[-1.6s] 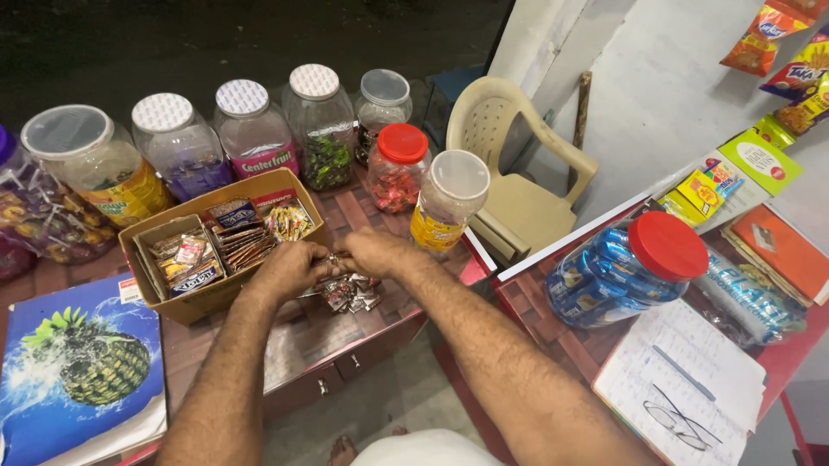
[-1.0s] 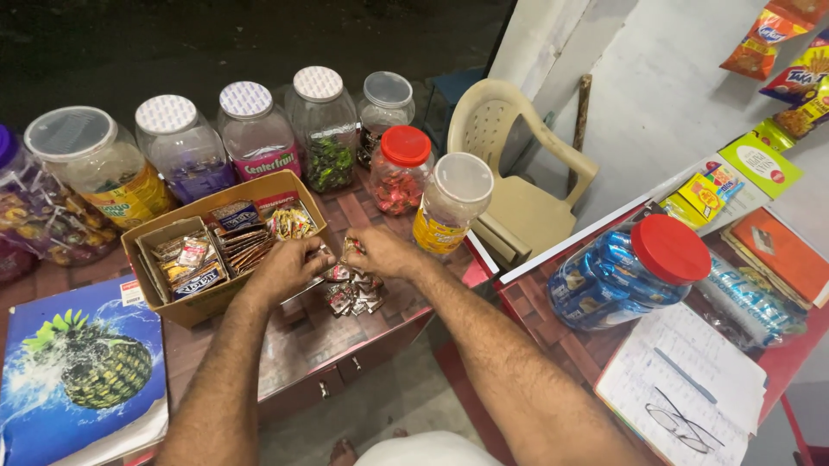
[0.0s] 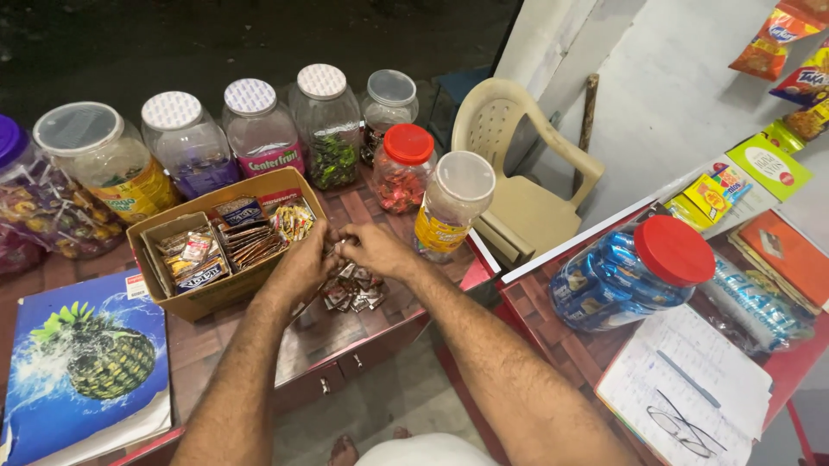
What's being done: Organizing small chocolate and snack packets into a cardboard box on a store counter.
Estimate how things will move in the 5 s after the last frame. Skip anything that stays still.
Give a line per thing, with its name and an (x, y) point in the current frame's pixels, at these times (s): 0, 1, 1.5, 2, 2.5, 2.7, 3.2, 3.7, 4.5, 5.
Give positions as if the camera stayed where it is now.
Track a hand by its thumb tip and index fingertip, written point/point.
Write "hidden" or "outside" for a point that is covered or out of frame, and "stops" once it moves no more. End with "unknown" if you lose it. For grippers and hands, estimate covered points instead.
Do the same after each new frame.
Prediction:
strip of joined red and silver packets: (337, 247) (338, 254) (333, 262) (338, 258) (338, 255) (336, 253) (336, 260) (336, 261) (308, 258) (334, 254)
left hand: (342, 259)/(332, 236) (339, 267)/(335, 259) (337, 257)/(332, 257) (338, 259)/(331, 259) (338, 258)/(333, 260) (337, 250)/(335, 254) (341, 265)/(330, 272) (340, 272)/(338, 266) (322, 255)/(322, 258) (348, 269)/(329, 231)
right hand: (340, 248)/(339, 235) (345, 262)/(346, 253) (341, 254)/(342, 250) (344, 264)/(348, 256) (343, 261)/(347, 260) (343, 254)/(346, 247) (346, 263)/(347, 256) (345, 263)/(345, 248) (361, 235)/(364, 227) (339, 242)/(340, 247)

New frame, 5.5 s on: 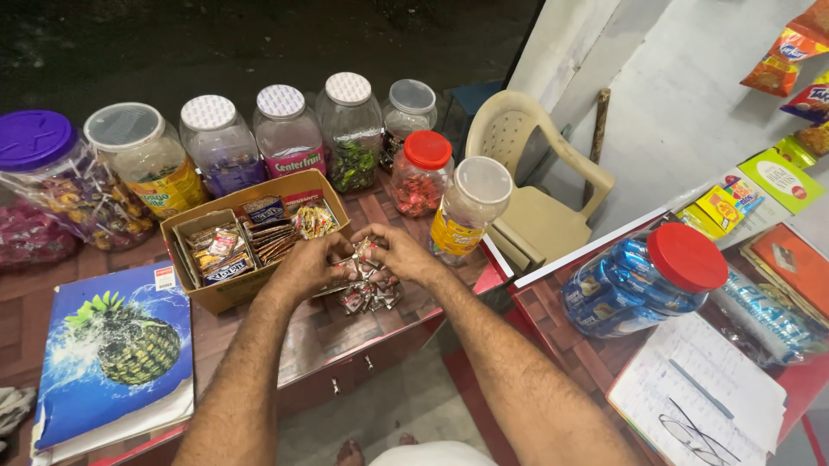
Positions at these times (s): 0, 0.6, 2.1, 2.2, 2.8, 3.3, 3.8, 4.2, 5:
right hand: (365, 253)/(354, 240) (362, 249)/(361, 239) (348, 269)/(351, 263) (351, 267)/(354, 261) (358, 271)/(362, 260) (360, 264)/(359, 260) (378, 252)/(381, 256) (350, 261)/(355, 259) (362, 270)/(358, 265)

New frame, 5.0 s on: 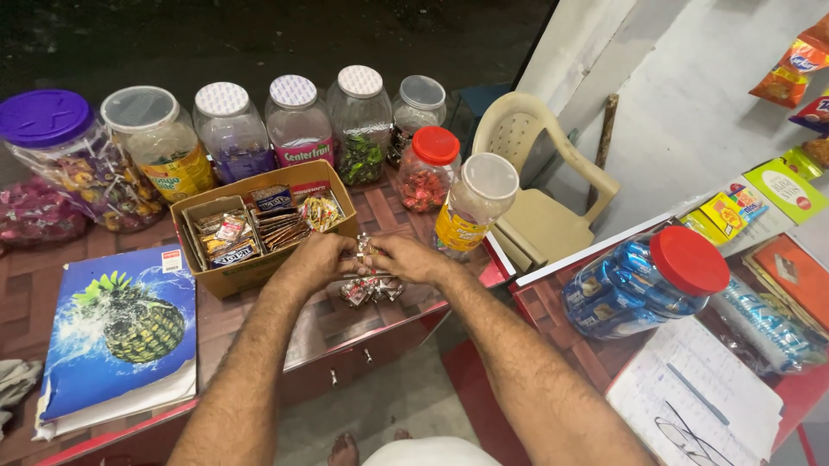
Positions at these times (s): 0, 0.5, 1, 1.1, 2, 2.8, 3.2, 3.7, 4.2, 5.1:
left hand: (363, 271)/(355, 258) (365, 256)/(360, 247) (358, 241)/(353, 241) (357, 253)/(350, 249) (356, 254)/(351, 247) (365, 260)/(356, 226) (368, 270)/(361, 207) (357, 256)/(354, 246) (362, 256)/(355, 245) (358, 241)/(349, 246)
right hand: (367, 260)/(363, 255) (362, 256)/(363, 248) (365, 249)/(369, 243) (368, 259)/(369, 245) (359, 251)/(363, 246) (364, 234)/(355, 234) (355, 241)/(351, 248) (362, 247)/(369, 252) (364, 251)/(365, 244) (356, 244)/(367, 244)

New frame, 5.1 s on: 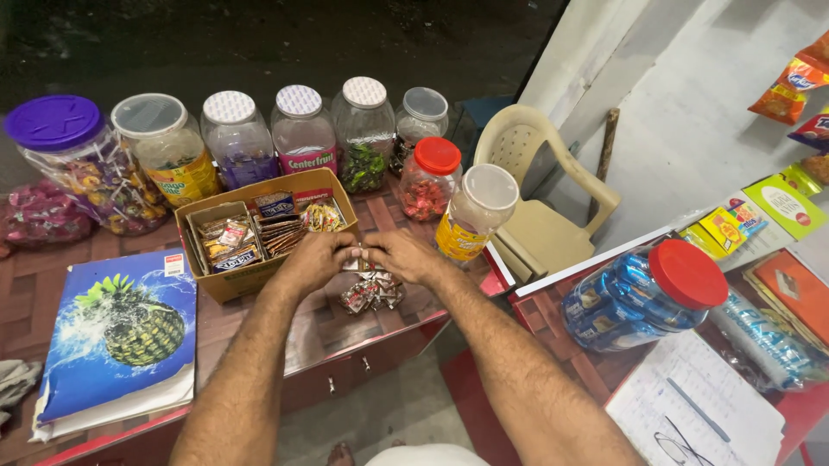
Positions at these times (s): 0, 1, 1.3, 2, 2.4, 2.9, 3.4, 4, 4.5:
strip of joined red and silver packets: (359, 256) (344, 238) (353, 237) (361, 257) (363, 259) (362, 259) (364, 255) stops
left hand: (360, 251)/(351, 256) (347, 239)/(345, 235) (361, 245)/(357, 233) (354, 261)/(350, 258) (357, 262)/(360, 260) (363, 265)/(357, 261) (366, 253)/(361, 248) (369, 269)/(354, 266) (366, 263)/(360, 255)
right hand: (358, 254)/(369, 254) (364, 239)/(363, 235) (377, 231)/(374, 232) (370, 255)/(370, 248) (357, 267)/(364, 257) (360, 265)/(371, 257) (363, 254)/(366, 250) (373, 258)/(373, 248) (369, 258)/(372, 251)

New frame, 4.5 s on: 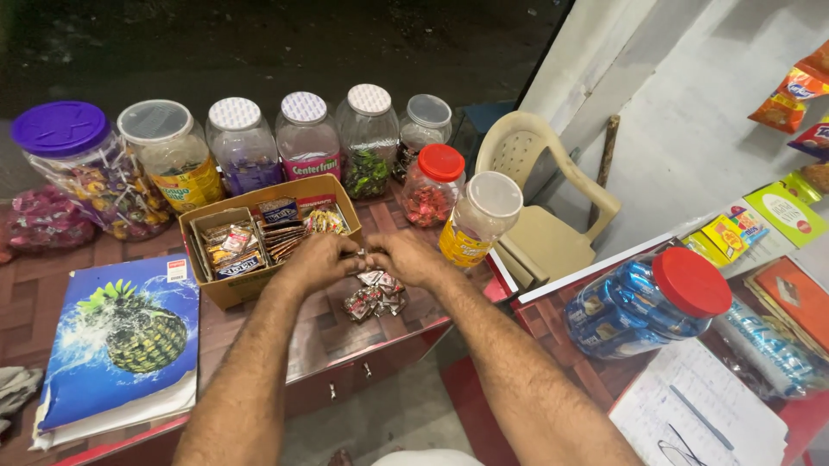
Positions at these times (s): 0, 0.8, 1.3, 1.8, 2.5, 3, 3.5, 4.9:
bunch of small red and silver packets: (376, 296) (376, 296) (376, 296) (376, 296) (376, 296) (376, 296) (376, 296) (376, 279)
strip of joined red and silver packets: (361, 255) (363, 249) (364, 261) (363, 263) (358, 234) (364, 233) (366, 232) hidden
left hand: (364, 266)/(358, 258) (371, 271)/(359, 235) (355, 262)/(346, 260) (364, 263)/(360, 254) (353, 227)/(351, 228) (353, 225)/(348, 220) (353, 230)/(352, 235) (383, 330)/(372, 278)
right hand: (367, 260)/(370, 254) (371, 237)/(368, 240) (373, 251)/(379, 250) (359, 265)/(367, 259) (366, 228)/(372, 233) (379, 222)/(385, 221) (379, 219)/(381, 225) (385, 311)/(389, 272)

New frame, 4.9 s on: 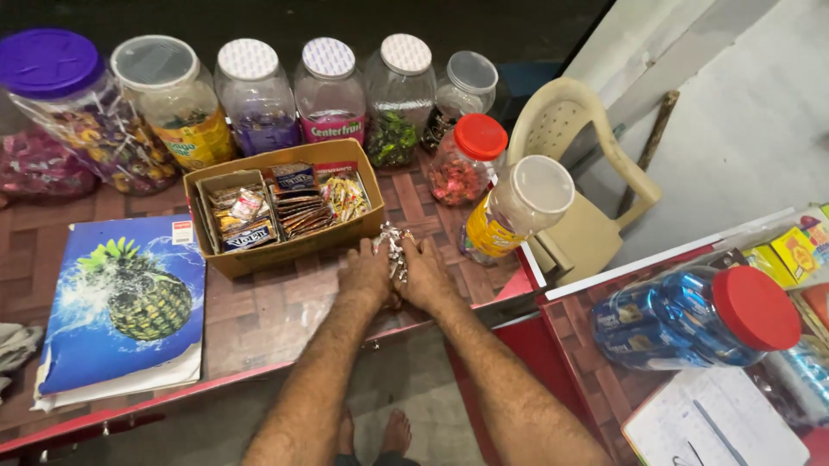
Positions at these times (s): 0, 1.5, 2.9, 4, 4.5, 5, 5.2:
bunch of small red and silver packets: (392, 261) (390, 271) (391, 251) (387, 250) (344, 240) (216, 225) (211, 216)
left hand: (392, 303)/(385, 248) (374, 293)/(377, 246) (390, 299)/(378, 242) (401, 284)/(381, 231) (371, 257)/(348, 209) (255, 223)/(251, 205) (256, 217)/(243, 199)
right hand: (395, 284)/(403, 244) (398, 320)/(386, 242) (384, 282)/(386, 240) (397, 253)/(400, 235) (366, 235)/(374, 219) (264, 231)/(273, 210) (253, 227)/(262, 208)

